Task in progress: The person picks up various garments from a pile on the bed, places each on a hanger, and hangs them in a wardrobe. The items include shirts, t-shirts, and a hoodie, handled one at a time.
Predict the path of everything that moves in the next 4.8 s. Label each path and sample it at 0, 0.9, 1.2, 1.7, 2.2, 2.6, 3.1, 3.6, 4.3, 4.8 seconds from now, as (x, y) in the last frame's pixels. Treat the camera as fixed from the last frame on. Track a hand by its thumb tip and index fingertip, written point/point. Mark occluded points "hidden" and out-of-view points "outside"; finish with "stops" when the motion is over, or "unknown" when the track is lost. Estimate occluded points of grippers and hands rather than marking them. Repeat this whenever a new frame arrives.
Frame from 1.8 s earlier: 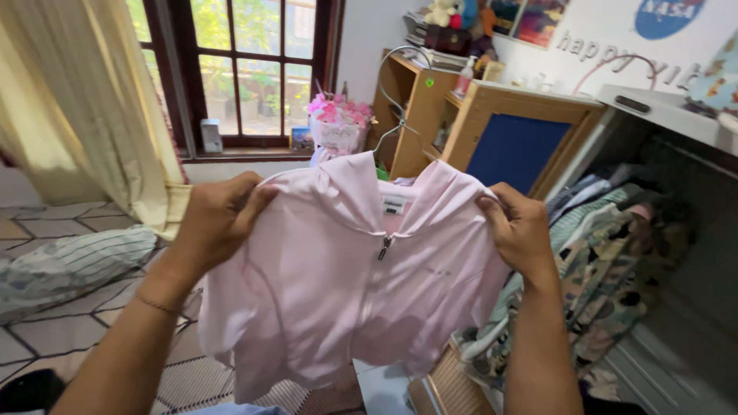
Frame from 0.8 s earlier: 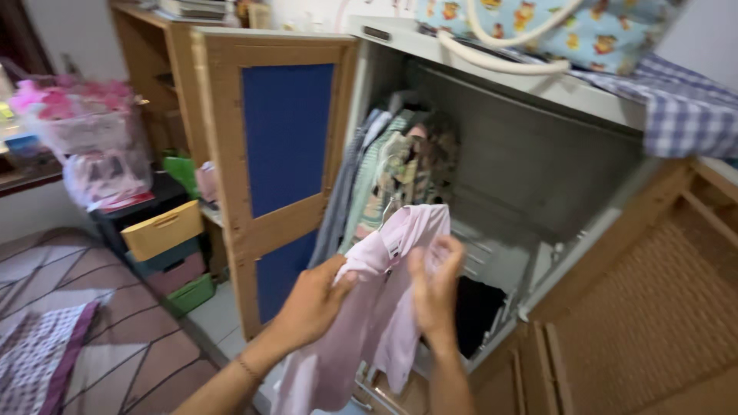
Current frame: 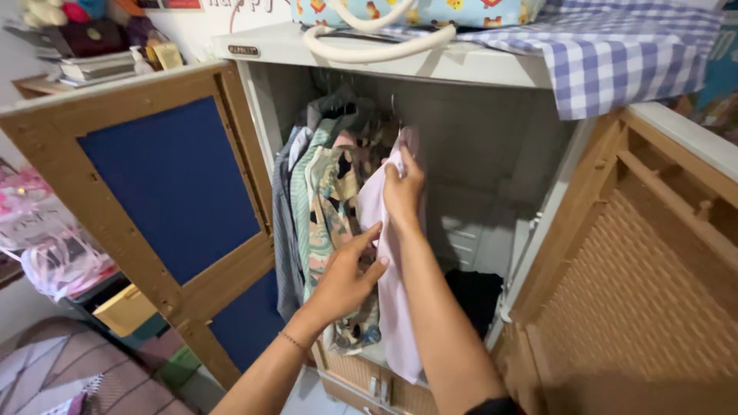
pale pink zip hoodie on a hanger: (390, 248) (367, 218) (357, 213) (370, 226) stops
left hand: (385, 261)/(379, 223) (366, 210)/(361, 182) (355, 210)/(350, 184) (268, 244)/(252, 220) outside outside outside outside outside outside
right hand: (391, 166)/(401, 143) (345, 127)/(355, 113) (335, 129)/(345, 116) (260, 212)/(277, 182) outside outside outside outside outside outside

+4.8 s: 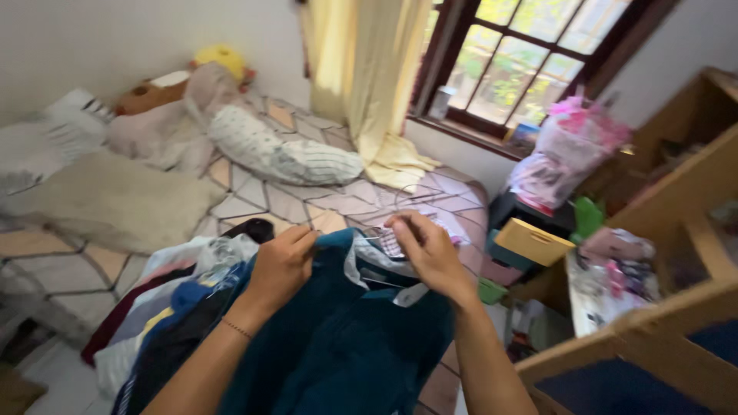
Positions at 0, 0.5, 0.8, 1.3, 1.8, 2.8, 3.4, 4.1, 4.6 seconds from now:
teal white-collared shirt on a hanger: (340, 340) outside outside (516, 358) (548, 354) (586, 381) outside outside (504, 348)
left hand: (315, 249)/(315, 244) (414, 235)/(423, 200) (423, 200)/(417, 195) (430, 171)/(448, 162) (433, 160)/(440, 151) (453, 207)/(461, 189) (489, 228)/(482, 212) (492, 227)/(491, 222) (471, 227)/(475, 219)
right hand: (394, 231)/(391, 224) (514, 198)/(506, 206) (552, 213)/(553, 194) (601, 225)/(611, 213) (578, 267)/(580, 250) (711, 272)/(725, 265) outside (691, 378)/(700, 368) outside

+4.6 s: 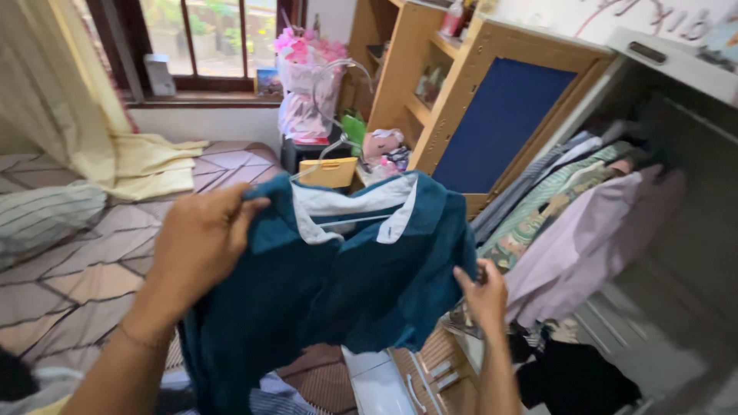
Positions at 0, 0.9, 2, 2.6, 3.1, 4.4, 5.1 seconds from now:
teal white-collared shirt on a hanger: (334, 288) (539, 341) (591, 282) (584, 264) (586, 255) (528, 284) (528, 284)
left hand: (258, 202)/(259, 192) (535, 325)/(531, 317) (619, 259)/(628, 225) (599, 241)/(612, 206) (570, 232)/(581, 199) (408, 235)/(396, 203) outside
right hand: (459, 270)/(471, 265) (550, 311)/(571, 302) (688, 177)/(684, 176) (656, 157)/(685, 147) (622, 171)/(661, 167) (425, 237)/(444, 213) (224, 391)/(214, 372)

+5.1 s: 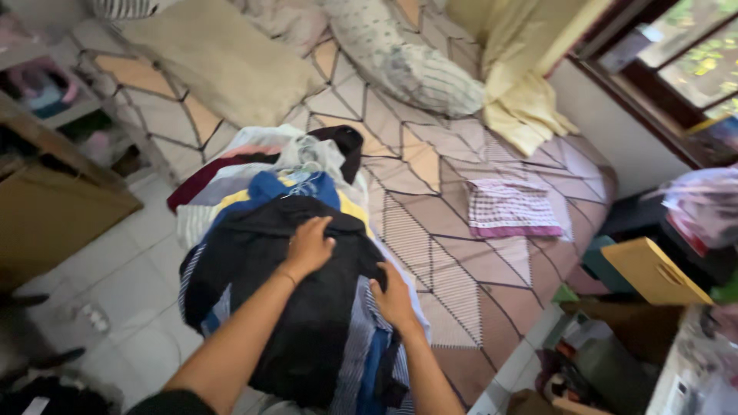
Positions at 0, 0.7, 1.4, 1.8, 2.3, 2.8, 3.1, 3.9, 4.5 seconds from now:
black long-sleeve shirt on a hanger: (300, 294) (286, 285) (290, 293) (301, 332) hidden hidden hidden hidden outside
left hand: (331, 240)/(327, 218) (274, 225)/(273, 221) (303, 212)/(305, 210) (328, 226)/(327, 224) (511, 189)/(529, 180) (662, 197)/(735, 158) outside outside outside
right hand: (372, 282)/(381, 263) (327, 318)/(329, 300) (352, 291)/(353, 278) (376, 243)/(390, 221) (597, 208)/(588, 239) outside outside unknown

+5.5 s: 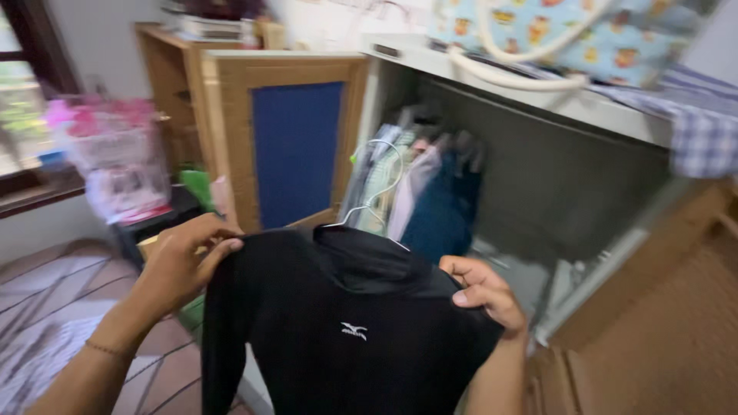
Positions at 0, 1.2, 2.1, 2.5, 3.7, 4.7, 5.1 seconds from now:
black long-sleeve shirt on a hanger: (346, 346) (467, 241) (419, 223) (443, 213) hidden hidden hidden
left hand: (238, 241)/(240, 231) (389, 229)/(391, 218) (375, 200)/(377, 184) (403, 203)/(405, 178) outside outside outside
right hand: (462, 295)/(449, 288) (474, 159)/(478, 161) (438, 130)/(451, 124) (435, 155)/(447, 148) outside outside outside

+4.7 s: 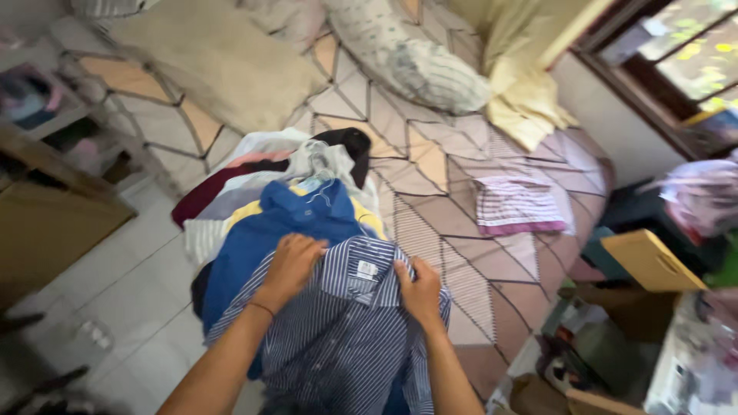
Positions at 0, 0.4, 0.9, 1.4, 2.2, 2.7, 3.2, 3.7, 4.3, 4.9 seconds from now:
blue striped button shirt on a hanger: (340, 340) (415, 368) outside outside outside outside outside outside outside outside
left hand: (321, 253)/(323, 240) (444, 245)/(454, 244) (722, 321)/outside outside outside outside outside outside outside outside
right hand: (397, 263)/(407, 272) (584, 308)/(600, 299) outside unknown

